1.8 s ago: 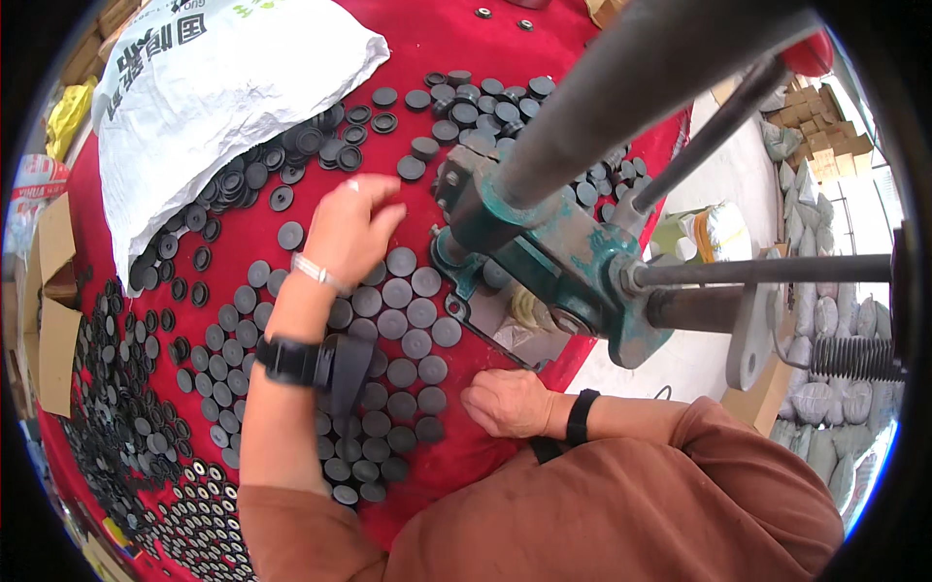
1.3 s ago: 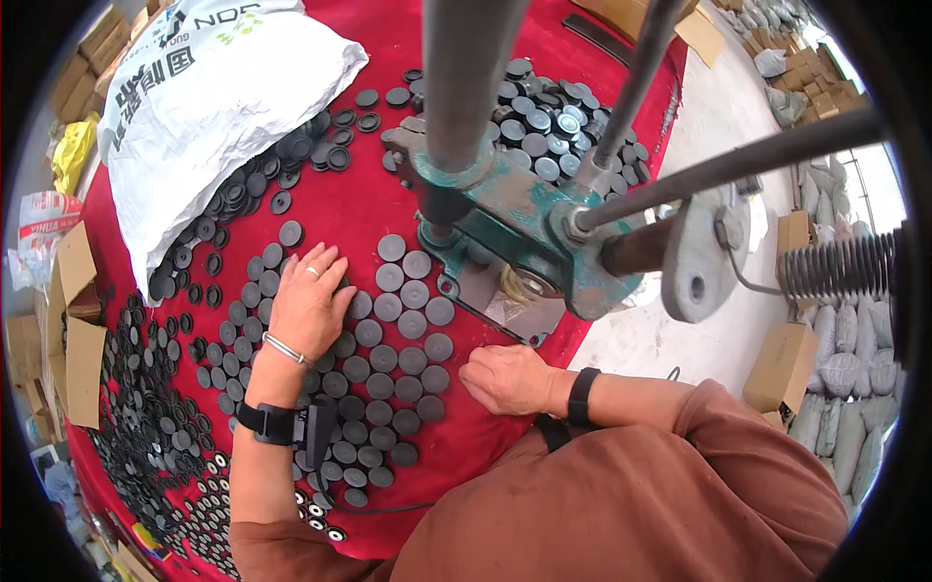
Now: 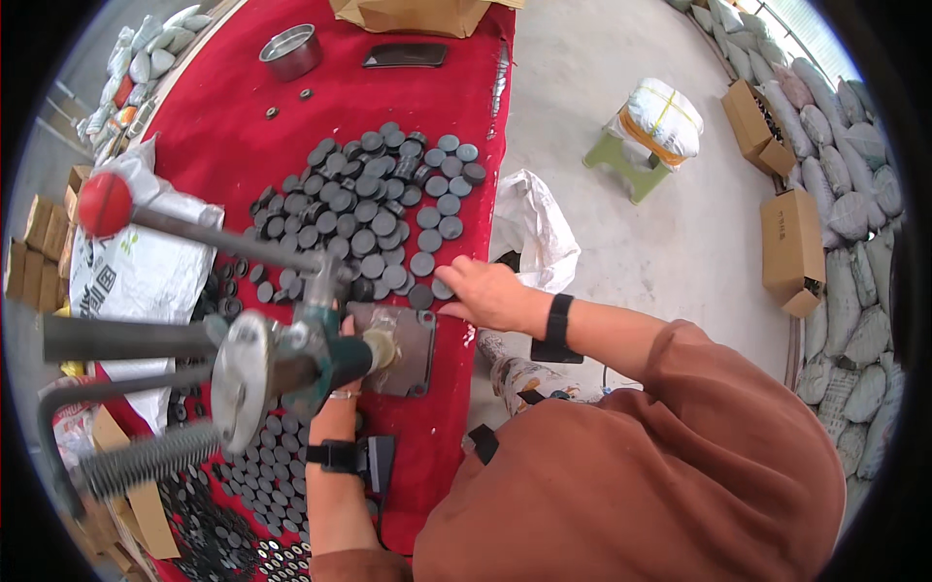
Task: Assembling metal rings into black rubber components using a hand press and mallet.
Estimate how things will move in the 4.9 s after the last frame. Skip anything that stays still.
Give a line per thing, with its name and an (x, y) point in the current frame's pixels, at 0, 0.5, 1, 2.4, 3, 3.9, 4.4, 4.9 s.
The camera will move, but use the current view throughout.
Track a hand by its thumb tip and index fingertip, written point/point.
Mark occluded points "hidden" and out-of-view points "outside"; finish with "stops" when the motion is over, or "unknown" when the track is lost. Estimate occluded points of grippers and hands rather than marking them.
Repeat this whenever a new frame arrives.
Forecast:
white plastic sack: (533, 236) (533, 236) (529, 234) (527, 257) (537, 263) (534, 274) (528, 278) (535, 260)
handful of black rubber caps: hidden hidden hidden hidden (368, 155) (475, 184) (500, 228) hidden
left hand: (351, 320)/(343, 300) (343, 320)/(323, 294) (337, 383)/(327, 362) (474, 341)/(464, 351) (549, 295)/(550, 308) (495, 310)/(488, 311) (497, 311)/(489, 310) (505, 308)/(495, 308)
right hand: (447, 309)/(444, 272) (404, 298)/(405, 264) (555, 232)/(556, 221) (523, 158)/(524, 160) (379, 161)/(353, 154) (496, 192)/(478, 179) (536, 218)/(526, 215) (439, 294)/(401, 296)

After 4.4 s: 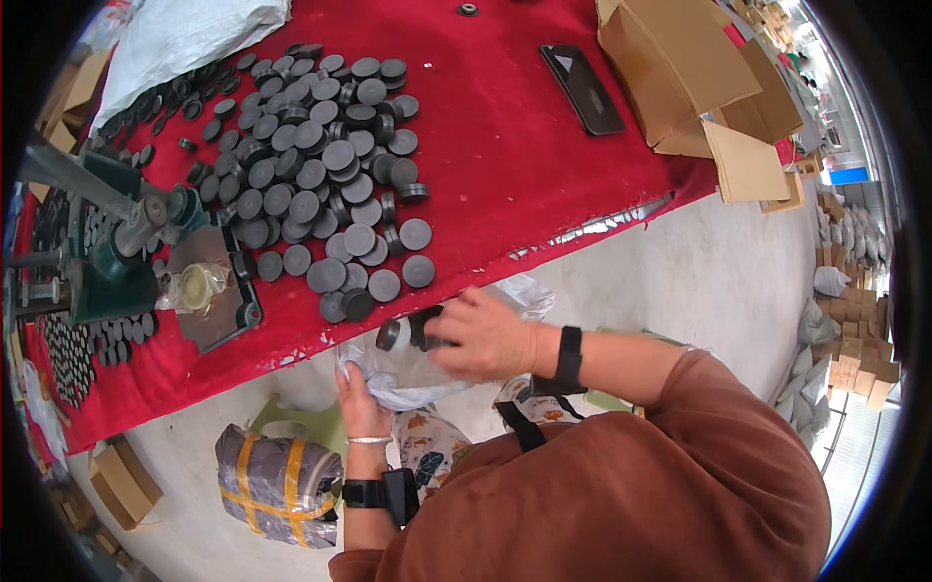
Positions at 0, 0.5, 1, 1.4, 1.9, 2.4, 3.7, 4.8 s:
white plastic sack: (415, 364) (431, 365) (431, 361) (419, 377) (434, 358) (431, 359) (414, 369) (429, 361)
handful of black rubber caps: hidden hidden hidden hidden (398, 185) (415, 265) hidden hidden
right hand: (453, 361)/(444, 352) (288, 314)/(253, 280) (290, 283)/(264, 275) (365, 348)/(346, 346) (381, 211)/(388, 163) (409, 281)/(408, 260) (355, 299)/(351, 245) (441, 312)/(429, 291)

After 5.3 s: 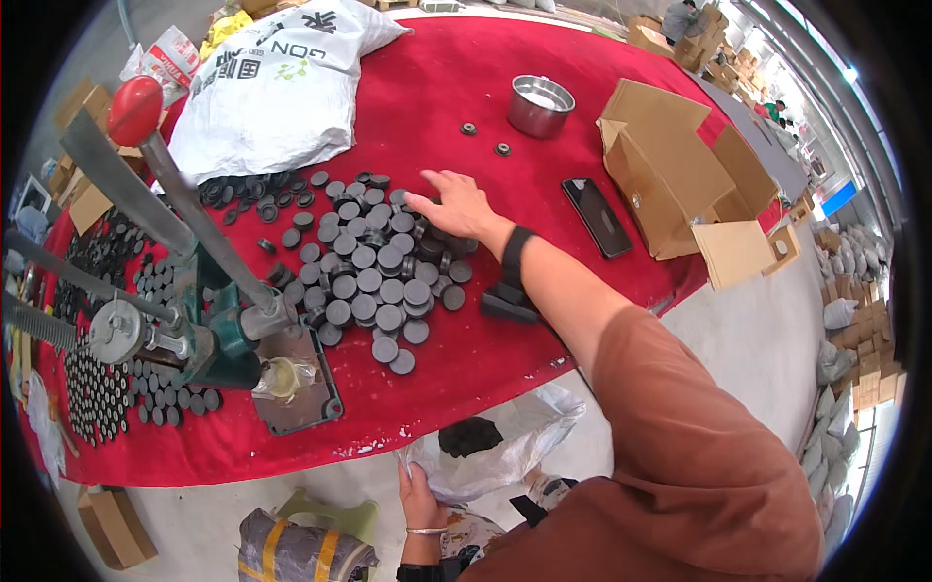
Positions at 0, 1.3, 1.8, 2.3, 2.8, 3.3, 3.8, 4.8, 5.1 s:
white plastic sack: (488, 444) (456, 464) (461, 469) (483, 448) (481, 452) (454, 485) (449, 479) (467, 464) (444, 465)
handful of black rubber caps: hidden hidden hidden (379, 329) (401, 378) hidden hidden hidden hidden
handful of black rubber caps: hidden hidden hidden hidden hidden (469, 381) (469, 381) (416, 398) (448, 434)
left hand: (413, 463)/(411, 444) (401, 455)/(407, 439) stops
right hand: (412, 212)/(429, 180) (492, 478)/(481, 471) (435, 450)/(419, 434) (375, 355)/(363, 298) (412, 389)/(394, 371) (412, 466)/(393, 452) (445, 459)/(434, 443) (414, 414)/(414, 390) (461, 466)/(453, 438)

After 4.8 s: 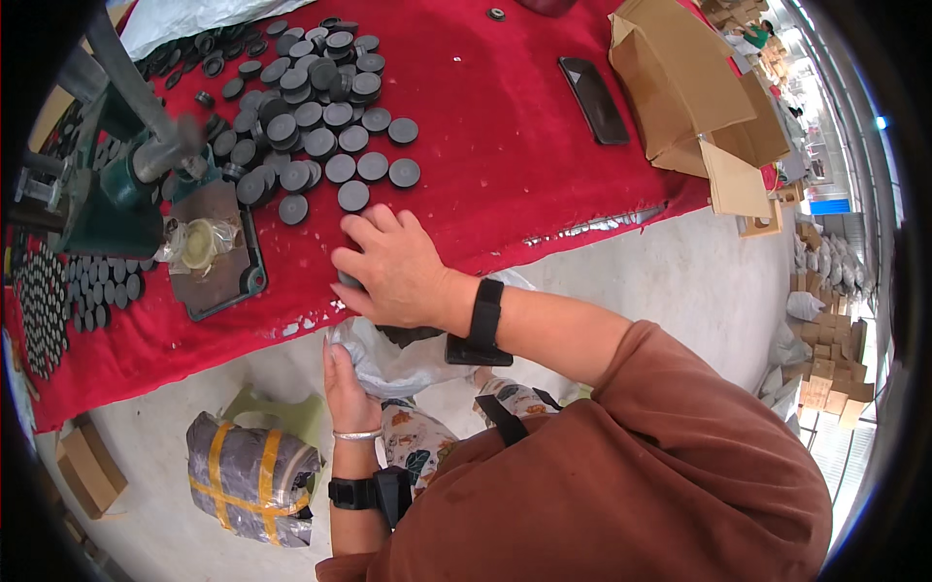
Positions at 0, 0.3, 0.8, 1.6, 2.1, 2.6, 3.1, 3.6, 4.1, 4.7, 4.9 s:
white plastic sack: (412, 359) (387, 359) (439, 341) (435, 334) (402, 361) (404, 360) (395, 368) (437, 341) (436, 340) (402, 375) (407, 375)
handful of black rubber caps: (354, 272) (390, 320) hidden hidden hidden hidden hidden hidden hidden hidden hidden
handful of black rubber caps: hidden hidden (344, 45) (406, 177) (397, 314) hidden hidden hidden hidden hidden hidden
handful of black rubber caps: hidden hidden hidden hidden hidden hidden hidden (264, 182) (304, 195) (374, 344) hidden
left hand: (333, 344)/(342, 322) (334, 345)/(341, 321) (346, 359)/(347, 335) (329, 348)/(341, 328) (327, 346)/(340, 326) (334, 347)/(339, 325) (337, 349)/(340, 325) (349, 353)/(349, 330) (341, 349)/(344, 327) (332, 345)/(339, 321) (333, 348)/(338, 324)
right hand: (351, 293)/(352, 262) (404, 362)/(395, 325) (328, 43)/(357, 10) (394, 200)/(389, 178) (430, 341)/(419, 328) (330, 305)/(315, 265) (383, 359)/(353, 316) (271, 214)/(244, 166) (324, 230)/(309, 205) (420, 368)/(396, 362) (358, 353)/(325, 326)

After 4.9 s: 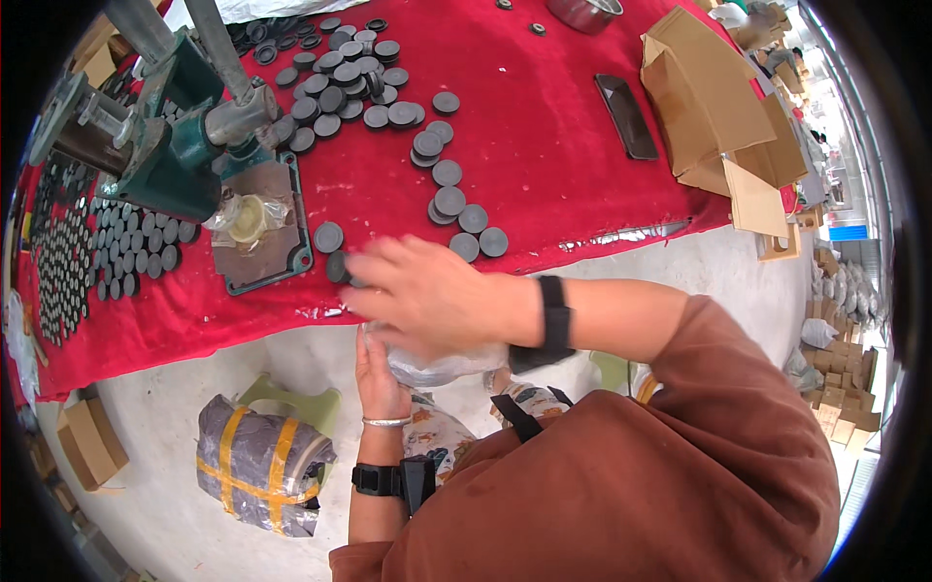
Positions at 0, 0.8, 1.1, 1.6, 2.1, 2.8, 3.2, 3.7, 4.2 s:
white plastic sack: (440, 365) (437, 353) (422, 365) (469, 332) (433, 354) (462, 343) (466, 340) (471, 339) (450, 356)
handful of black rubber caps: (450, 199) (450, 199) (450, 199) (455, 199) (451, 302) hidden hidden hidden hidden
left hand: (369, 333)/(375, 312) (366, 328)/(377, 307) (370, 336)/(375, 315) (381, 338)/(386, 316) (372, 331)/(381, 310) (378, 340)/(378, 319) (392, 345)/(393, 325) (391, 353)/(390, 332) (393, 359)/(392, 340)
right hand: (399, 336)/(371, 306) (390, 305)/(380, 291) (419, 330)/(405, 304) (441, 205)/(437, 186) (467, 338)/(455, 324) (408, 245)/(406, 217) (290, 139)/(288, 110) (357, 154)/(359, 134) (250, 120)/(247, 99)

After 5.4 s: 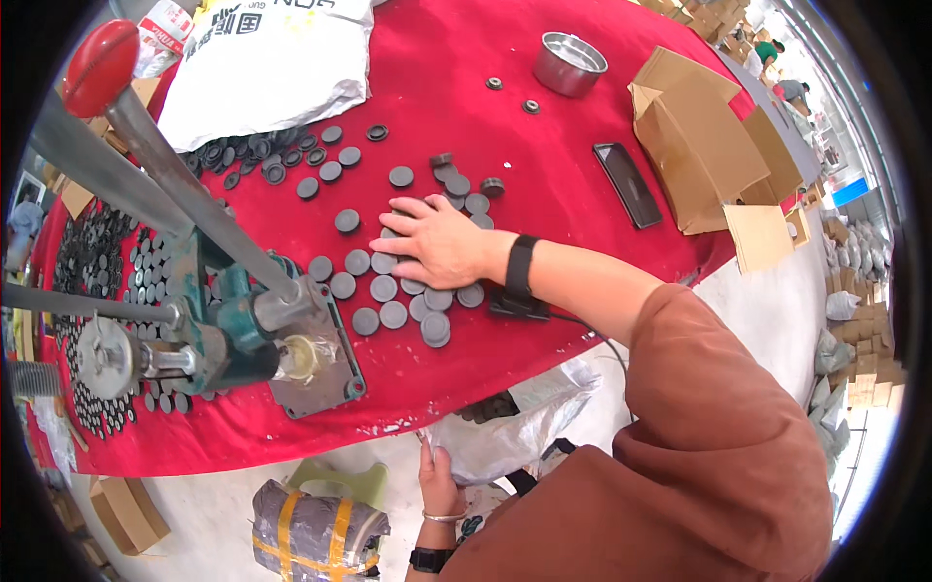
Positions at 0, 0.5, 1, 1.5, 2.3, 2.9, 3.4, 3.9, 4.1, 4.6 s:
white plastic sack: (510, 425) (510, 420) (499, 423) (497, 425) (495, 427) (498, 424) (480, 439) (503, 422) stops
handful of black rubber caps: (463, 189) (456, 192) (492, 312) (505, 376) hidden hidden hidden hidden hidden hidden
handful of black rubber caps: hidden hidden hidden (385, 313) (349, 306) (438, 392) hidden hidden hidden hidden
handful of black rubber caps: hidden hidden (441, 176) (441, 176) (441, 176) (441, 176) (441, 176) (441, 176) (439, 175) (461, 247)
left hand: (436, 448)/(435, 428) (425, 440)/(427, 419) (414, 433)/(424, 413) unknown
right hand: (399, 267)/(381, 243) (446, 210)/(453, 178) (482, 326)/(484, 305) (518, 402)/(507, 388) (366, 334)/(342, 295) (468, 397)/(437, 390) (425, 411)/(409, 402) (467, 311)/(458, 287) (444, 181)/(436, 162) (445, 265)/(452, 239)

